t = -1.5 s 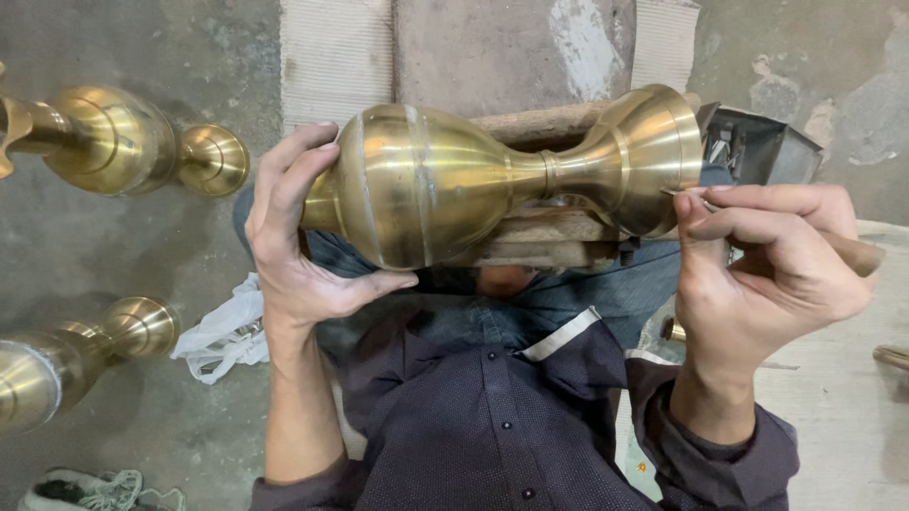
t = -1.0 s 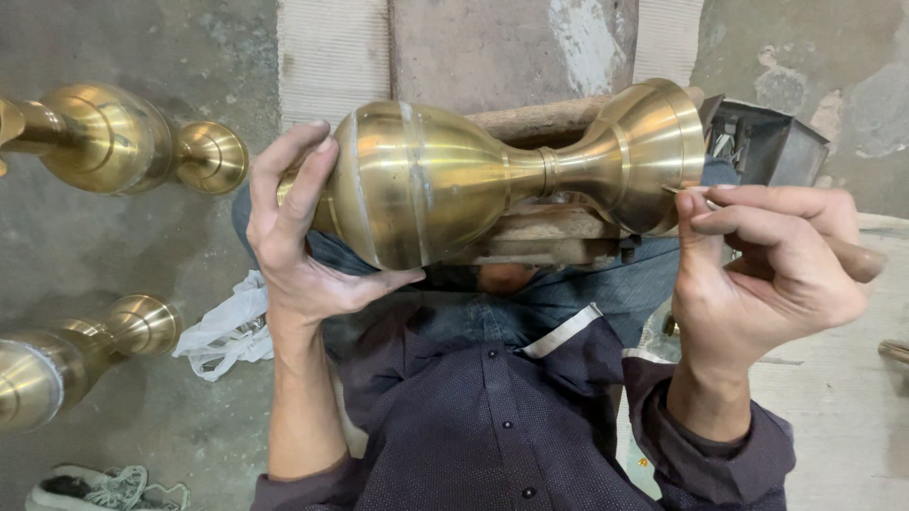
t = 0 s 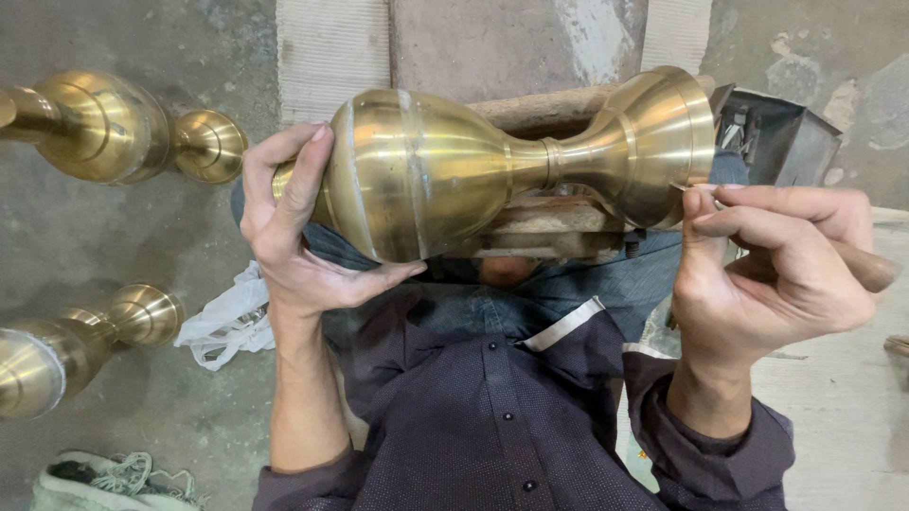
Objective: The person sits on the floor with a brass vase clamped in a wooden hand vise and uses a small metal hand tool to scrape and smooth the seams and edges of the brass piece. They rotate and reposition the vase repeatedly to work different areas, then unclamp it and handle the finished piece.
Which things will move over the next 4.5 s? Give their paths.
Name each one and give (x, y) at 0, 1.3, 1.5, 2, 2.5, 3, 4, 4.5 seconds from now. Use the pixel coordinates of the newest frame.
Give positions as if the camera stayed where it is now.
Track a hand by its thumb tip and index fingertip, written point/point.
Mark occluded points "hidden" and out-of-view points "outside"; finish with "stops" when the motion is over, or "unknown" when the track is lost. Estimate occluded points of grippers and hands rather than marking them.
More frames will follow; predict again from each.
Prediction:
brass vase without fluted top: (476, 168) (479, 168) (479, 168) (481, 168) (470, 150) (474, 165) stops
wooden-handled metal scraper: (788, 234) (783, 239) (782, 241) (784, 235) (771, 199) (768, 205) stops
left hand: (426, 255)/(329, 134) (424, 255)/(331, 126) (423, 256)/(330, 123) (416, 256)/(329, 112) (511, 223)/(501, 181) (563, 121)/(549, 131) (562, 120)/(558, 145) (553, 123)/(553, 149)
right hand: (689, 200)/(696, 222) (681, 204)/(693, 235) (684, 203)/(693, 227) (685, 195)/(700, 225) (703, 194)/(736, 200) (698, 197)/(721, 203) (702, 201)/(713, 210) (700, 200)/(714, 209)

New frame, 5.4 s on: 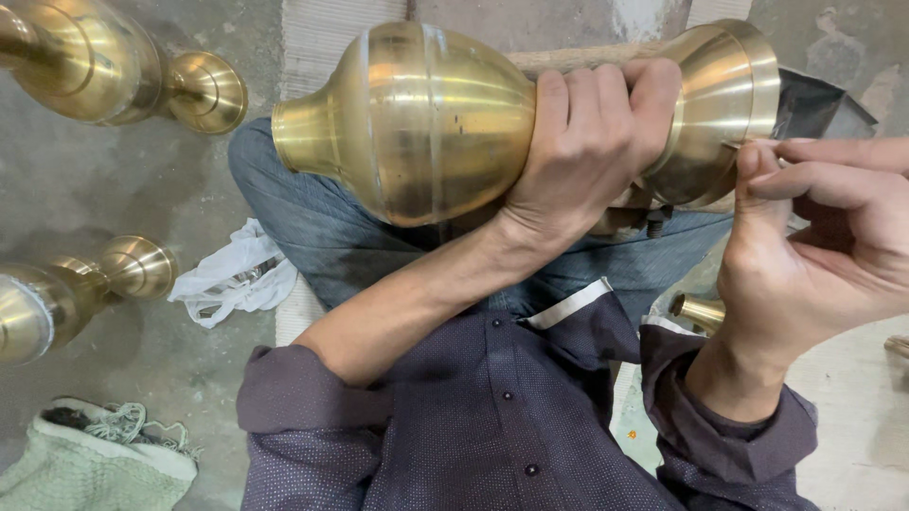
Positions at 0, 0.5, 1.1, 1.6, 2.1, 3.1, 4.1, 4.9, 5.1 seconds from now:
brass vase without fluted top: (504, 121) (503, 122) (499, 123) (494, 125) (460, 125) (660, 191) (696, 126) (714, 86) (713, 84)
wooden-handled metal scraper: (824, 182) (822, 195) (870, 223) (845, 246) (789, 290) (773, 296) (822, 236) (605, 117) (606, 114)
left hand: (618, 70)/(607, 84) (603, 78)/(606, 98) (610, 71)/(607, 95) (617, 76)/(618, 88) (628, 119)/(638, 85) (648, 125)/(641, 124) (489, 203)/(473, 196) (489, 201)/(476, 185) (492, 201)/(478, 182)
right hand: (750, 182)/(760, 194) (745, 185)/(760, 196) (797, 211)/(817, 229) (757, 217)/(780, 245) (707, 284)/(735, 295) (774, 268)/(763, 259) (875, 187)/(835, 179) (533, 110)/(589, 74) (527, 111)/(594, 67)

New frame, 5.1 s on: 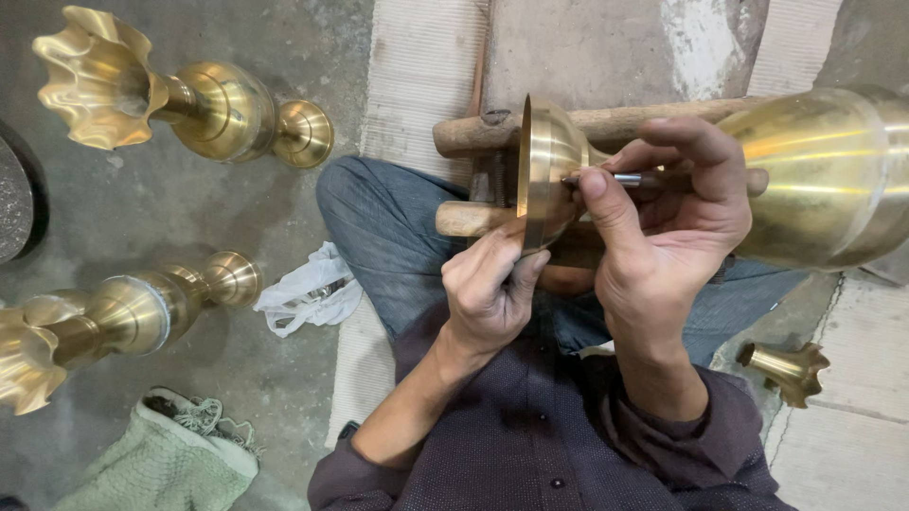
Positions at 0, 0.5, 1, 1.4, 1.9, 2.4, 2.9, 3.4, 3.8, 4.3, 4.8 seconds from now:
brass vase without fluted top: (764, 153) (741, 153) stops
left hand: (551, 246)/(540, 228) (552, 243)/(535, 229) (554, 244)/(542, 226) (554, 248)/(542, 232) (555, 240)/(537, 250) (553, 243)/(544, 220) (551, 240)/(528, 256) (546, 239)/(538, 238) (542, 247)/(521, 260) stops
right hand: (587, 174)/(649, 141) (585, 169)/(626, 201) (590, 171)/(640, 206) (584, 176)/(644, 228) (582, 175)/(648, 233) (585, 176)/(646, 228) (584, 185)/(654, 236) (589, 180)/(656, 228) (585, 190)/(654, 242) (589, 170)/(646, 224) (585, 175)/(651, 229)

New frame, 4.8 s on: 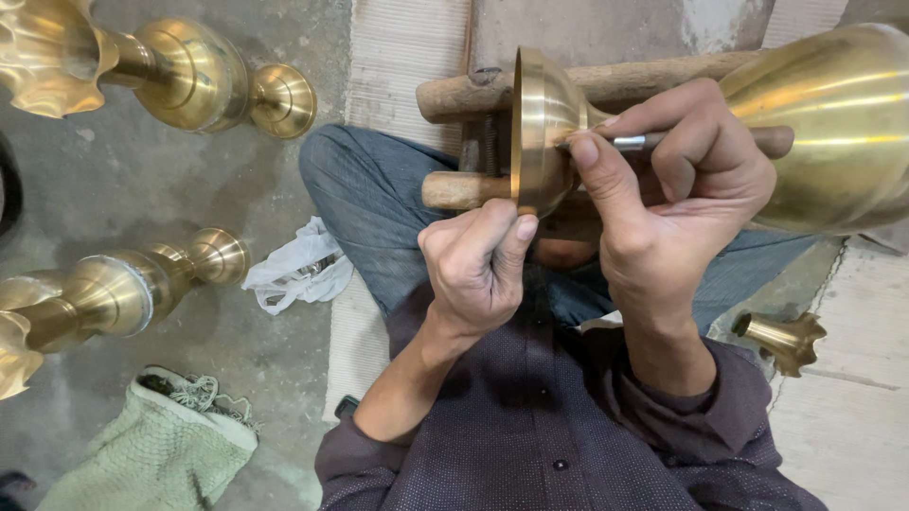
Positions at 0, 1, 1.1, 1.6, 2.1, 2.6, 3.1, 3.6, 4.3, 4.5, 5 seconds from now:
wooden-handled metal scraper: (668, 142) (668, 145) (668, 146) (666, 146) (666, 155) (668, 149) (667, 152) (671, 152) (670, 157) (668, 161) (668, 150)
left hand: (531, 207)/(513, 232) (530, 217)/(522, 210) (533, 213)/(518, 218) (528, 200)/(526, 204) (532, 225)/(514, 225) (531, 216)/(518, 216) (535, 217)/(517, 227) (529, 200)/(524, 210) (533, 219)/(517, 228) (531, 213)/(520, 222) (533, 220)/(526, 217)
right hand: (581, 138)/(654, 199) (580, 144)/(660, 206) (578, 142)/(657, 210) (582, 142)/(655, 202) (579, 157)/(660, 214) (579, 141)/(650, 206) (580, 150)/(656, 206) (584, 154)/(659, 211) (581, 150)/(657, 214) (580, 157)/(655, 216) (581, 148)/(656, 209)

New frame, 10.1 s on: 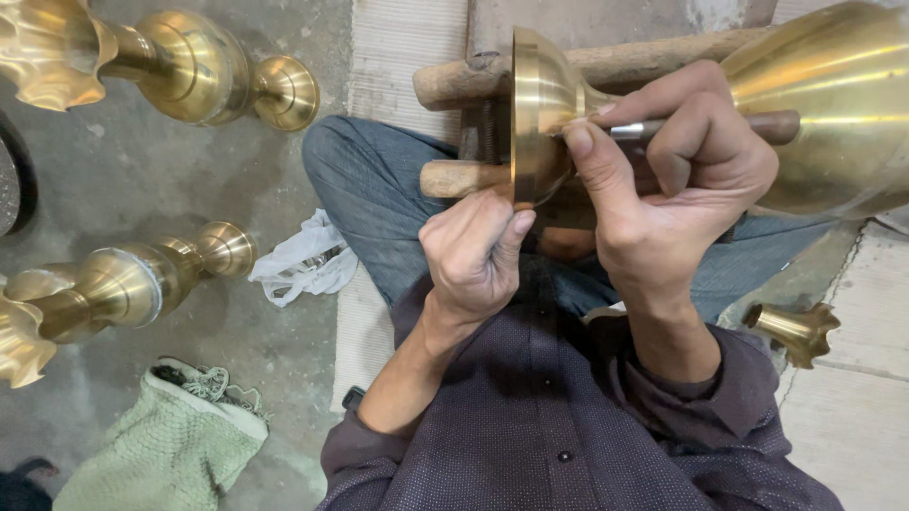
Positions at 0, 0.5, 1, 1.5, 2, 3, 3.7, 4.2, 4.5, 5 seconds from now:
brass vase without fluted top: (757, 91) (758, 93) (757, 91) (760, 92) (758, 90) (759, 88) (759, 94) (760, 96) (783, 105) (779, 113)
wooden-handled metal scraper: (668, 131) (668, 134) (668, 132) (668, 135) (666, 129) (669, 129) (667, 138) (667, 140) (705, 153) (752, 231)
left hand: (533, 206)/(517, 215) (531, 189)/(519, 199) (532, 204)/(519, 211) (527, 186)/(518, 200) (532, 208)/(515, 217) (536, 203)/(523, 203) (531, 189)/(519, 206) (532, 174)/(520, 192) (523, 190)/(512, 187) (502, 201)/(486, 177)
right hand: (575, 129)/(655, 194) (578, 133)/(661, 191) (577, 129)/(657, 191) (572, 129)/(655, 191) (575, 132)/(653, 188) (578, 128)/(656, 188) (577, 133)/(657, 201) (577, 141)/(656, 209) (618, 146)/(686, 206) (674, 213)/(728, 277)

